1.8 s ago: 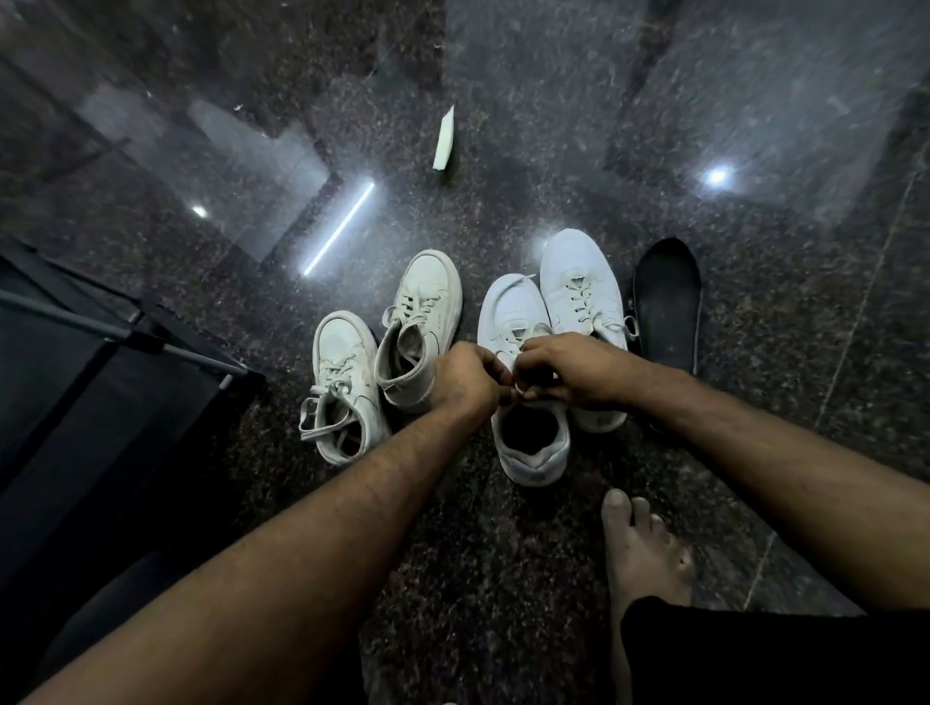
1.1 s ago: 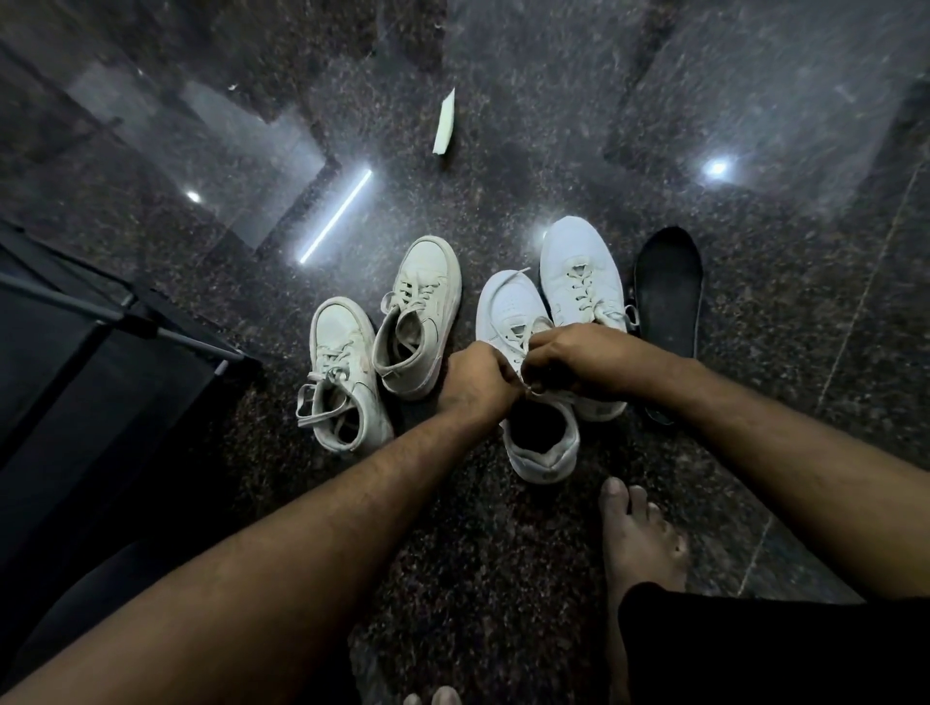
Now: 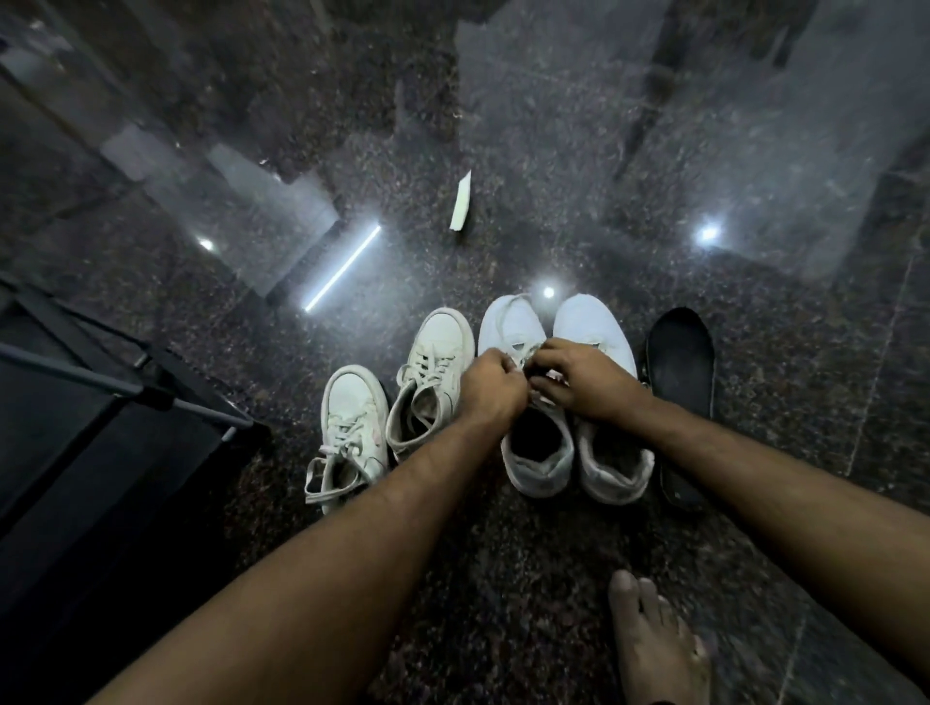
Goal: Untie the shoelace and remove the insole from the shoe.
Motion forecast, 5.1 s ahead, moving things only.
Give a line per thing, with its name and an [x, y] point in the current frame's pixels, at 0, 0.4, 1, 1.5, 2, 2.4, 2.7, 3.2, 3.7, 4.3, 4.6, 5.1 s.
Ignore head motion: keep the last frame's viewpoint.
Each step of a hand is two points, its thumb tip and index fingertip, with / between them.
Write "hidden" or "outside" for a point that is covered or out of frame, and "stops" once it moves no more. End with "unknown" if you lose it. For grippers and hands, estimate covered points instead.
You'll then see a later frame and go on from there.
white low-top sneaker: [526, 392] [518, 369] [512, 383] [512, 361] [513, 360] [513, 360] [513, 360] [515, 362] [509, 388] [510, 397] stops
pale paper strip: [461, 202] [461, 202] [461, 202] [461, 202] [461, 202] [466, 210] [579, 241] [657, 391] [658, 409] [652, 431] [654, 439] [643, 430]
left hand: [513, 376]/[518, 376] [515, 345]/[518, 341] [514, 370]/[504, 363] [513, 363]/[507, 358] [466, 278]/[461, 271] [469, 282]/[468, 277] [538, 324]/[539, 320] [540, 372]/[552, 360] [542, 386]/[548, 379] [539, 400]/[548, 391] [552, 401]/[551, 393] [541, 387]/[541, 374]
right hand: [534, 384]/[527, 376] [529, 363]/[529, 361] [512, 352]/[518, 352] [517, 304]/[531, 315] [450, 246]/[448, 212] [474, 229]/[471, 230] [589, 263]/[592, 256] [654, 413]/[669, 397] [662, 409]/[676, 409] [641, 425]/[665, 419] [651, 420]/[658, 420] [658, 387]/[667, 390]

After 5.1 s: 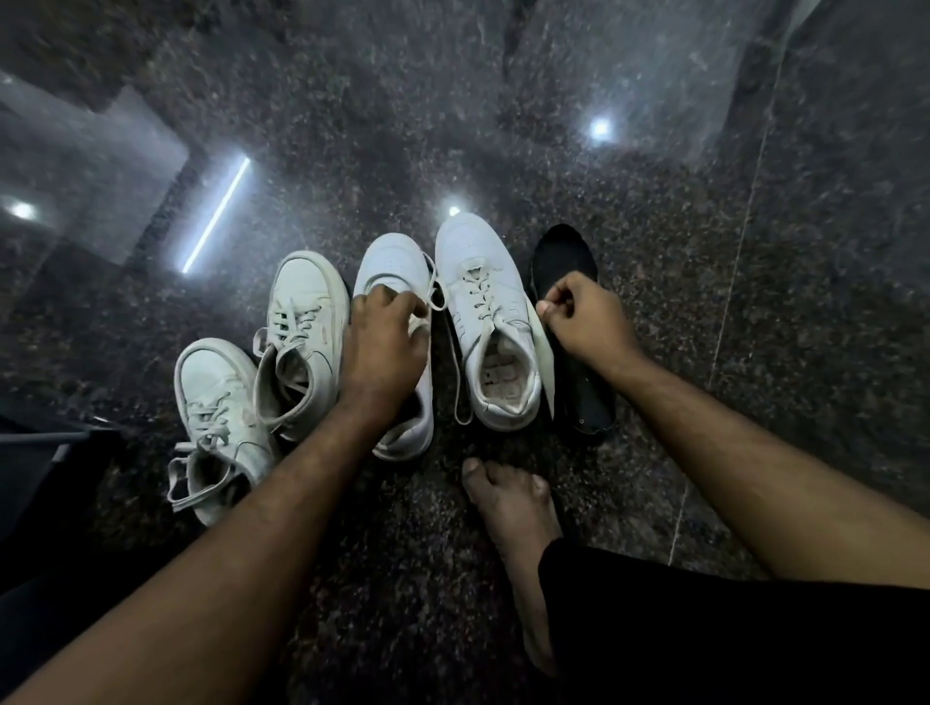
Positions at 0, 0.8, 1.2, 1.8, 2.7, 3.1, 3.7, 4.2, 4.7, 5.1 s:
white low-top sneaker: [395, 343] [389, 345] [390, 345] [387, 341] [386, 339] [389, 341] [384, 342] [375, 364] [375, 373] [380, 357]
left hand: [422, 326]/[421, 311] [376, 363]/[371, 359] [381, 355]/[375, 355] [379, 365]/[365, 369] [374, 366]/[368, 369] [377, 367]/[382, 370] [371, 347]/[365, 356] [344, 378]/[361, 373] [181, 416]/[192, 442] [363, 435]/[331, 402]
right hand: [543, 303]/[552, 304] [390, 354]/[381, 347] [391, 362]/[387, 352] [387, 363]/[390, 356] [394, 364]/[398, 349] [402, 367]/[393, 355] [380, 346]/[389, 341] [434, 237]/[438, 258] [393, 360]/[411, 345] [360, 395]/[380, 319]

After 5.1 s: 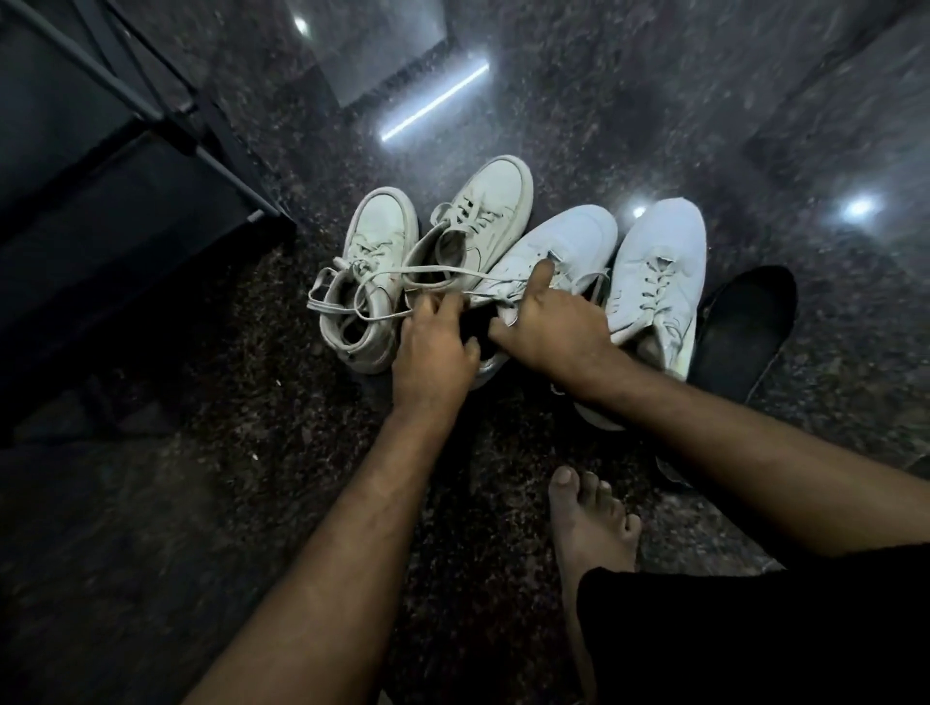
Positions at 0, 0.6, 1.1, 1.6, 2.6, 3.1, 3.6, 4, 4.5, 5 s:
white low-top sneaker: [527, 288] [521, 341] [523, 343] [522, 346] [528, 333] [524, 337] [523, 338] [534, 330] stops
left hand: [474, 343]/[465, 299] [486, 369]/[486, 344] [498, 384]/[522, 348] [353, 322]/[371, 345] [501, 362]/[490, 347] [505, 368]/[495, 361] [500, 367]/[490, 345] [520, 350]/[511, 328] [532, 345]/[505, 342] [513, 341]/[509, 362]
right hand: [494, 309]/[551, 254] [559, 370]/[533, 325] [524, 358]/[570, 362] [616, 188]/[615, 225] [563, 350]/[573, 318] [544, 381]/[560, 388] [547, 366]/[553, 364] [556, 331]/[567, 326] [542, 407]/[553, 408] [543, 388]/[549, 391]

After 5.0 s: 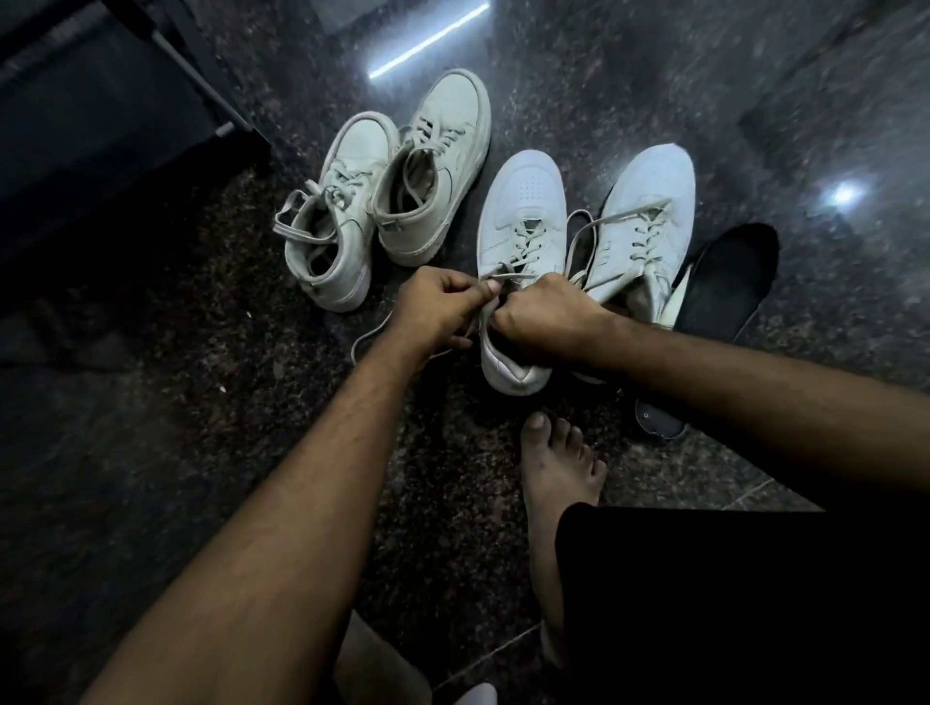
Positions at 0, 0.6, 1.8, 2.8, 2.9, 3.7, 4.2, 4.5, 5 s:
white low-top sneaker: [520, 270] [522, 271] [536, 279] [542, 280] [541, 281] [540, 279] [515, 232] [516, 251] [518, 241]
black insole: hidden hidden hidden hidden hidden [526, 330] [516, 268] [529, 264] [526, 260]
left hand: [496, 282]/[491, 304] [490, 316]/[487, 316] [486, 340]/[484, 332] [483, 342]/[480, 338] [484, 341]/[481, 336] [500, 343]/[484, 330] [456, 294]/[456, 287] [475, 287]/[471, 286] [542, 333]/[459, 248]
right hand: [523, 333]/[529, 337] [493, 330]/[507, 315] [489, 343]/[517, 318] [483, 344]/[519, 341] [495, 348]/[529, 347] [500, 373]/[524, 324] [526, 263]/[532, 273] [554, 249]/[539, 249] [557, 244]/[537, 241]

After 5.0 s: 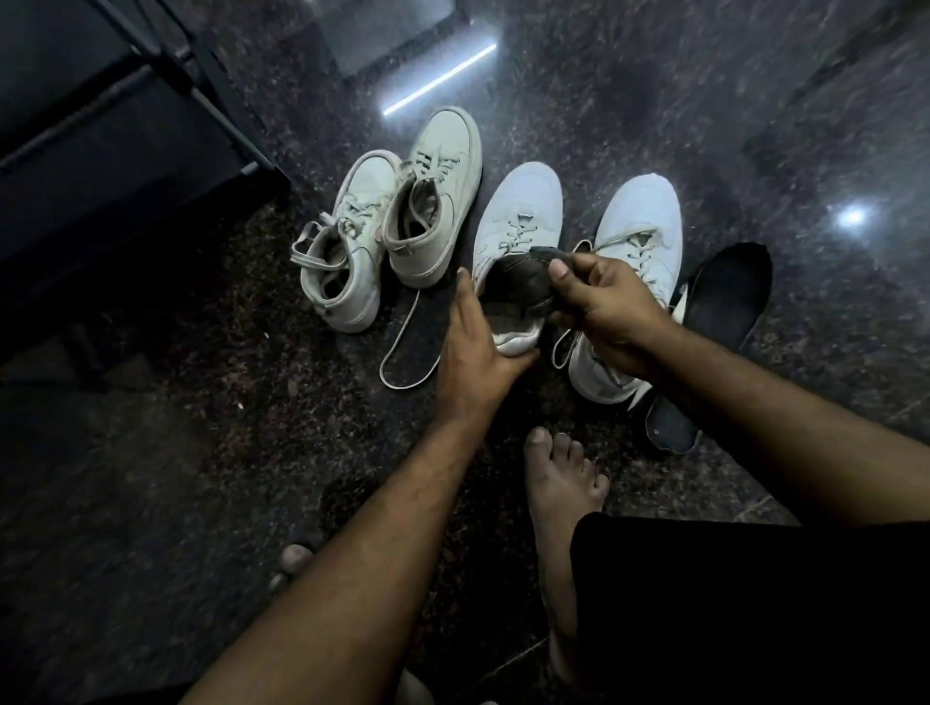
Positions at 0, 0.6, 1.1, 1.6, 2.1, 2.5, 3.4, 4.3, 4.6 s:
white low-top sneaker: [516, 265] [516, 259] [504, 252] [505, 244] [505, 245] [505, 250] [492, 275] [494, 292] [493, 293]
white low-top sneaker: [631, 282] [631, 282] [631, 282] [631, 282] [631, 282] [631, 282] [667, 262] [654, 259] [654, 259]
black insole: [523, 282] [513, 312] [507, 326] [524, 326] [543, 375] [593, 360] [573, 323] stops
left hand: [541, 350]/[461, 272] [509, 322]/[462, 286] [494, 329]/[467, 286] [505, 310]/[473, 279] [488, 326]/[469, 280] [490, 317]/[470, 287] [492, 360]/[480, 354] [458, 336]/[469, 311] [460, 339]/[482, 318]
right hand: [551, 267]/[533, 264] [539, 341]/[498, 338] [537, 299]/[519, 325] [524, 326]/[542, 343] [554, 375]/[558, 399] [606, 365]/[602, 383] [612, 354]/[624, 353] [499, 348]/[498, 317] [479, 333]/[509, 363]

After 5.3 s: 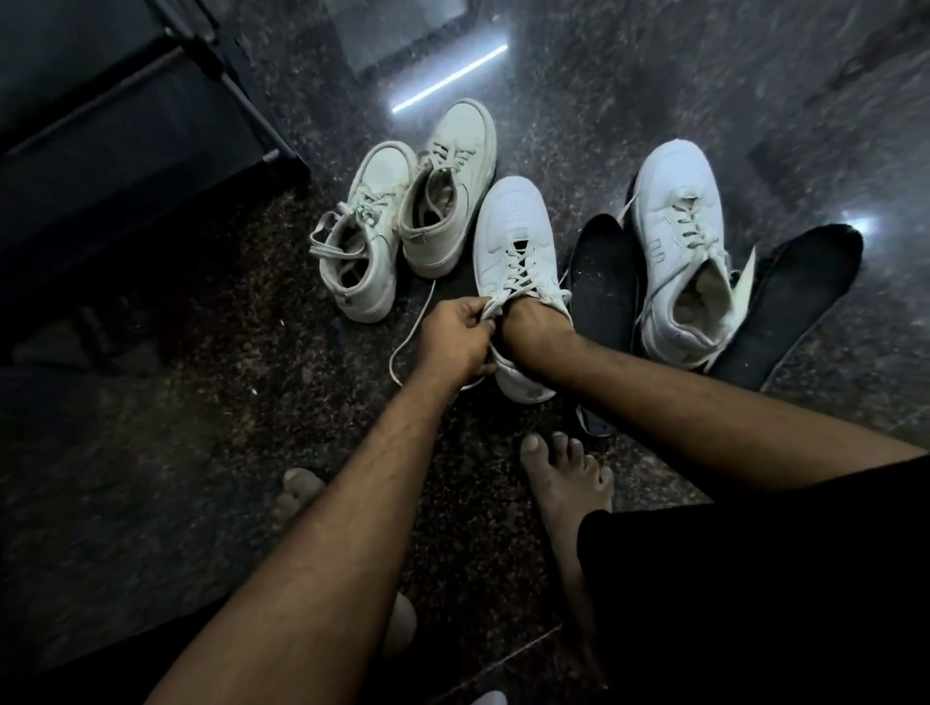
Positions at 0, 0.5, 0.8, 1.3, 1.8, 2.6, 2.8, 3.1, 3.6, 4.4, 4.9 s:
cream high-top sneaker: [446, 188] [446, 188] [446, 188] [446, 188] [446, 191] [402, 302] [369, 340] [362, 346] [371, 332] stops
cream high-top sneaker: [366, 231] [366, 231] [366, 231] [366, 231] [367, 223] [320, 305] [292, 359] stops
left hand: [487, 325]/[508, 311] [493, 321]/[508, 315] [491, 321]/[508, 315] [501, 287]/[494, 284] [408, 250]/[415, 249] [326, 357]/[311, 313] [325, 393]/[311, 368] [348, 372]/[330, 357] [373, 352]/[356, 334] [358, 320]/[342, 331] [366, 339]/[342, 342]
right hand: [516, 315]/[512, 283] [512, 327]/[496, 317] [532, 326]/[536, 325] [516, 281]/[525, 274] [432, 261]/[429, 223] [417, 372]/[409, 367] [408, 400]/[390, 394] [397, 357]/[382, 349] [383, 341]/[373, 317] [421, 288]/[410, 277] [391, 331]/[381, 309]

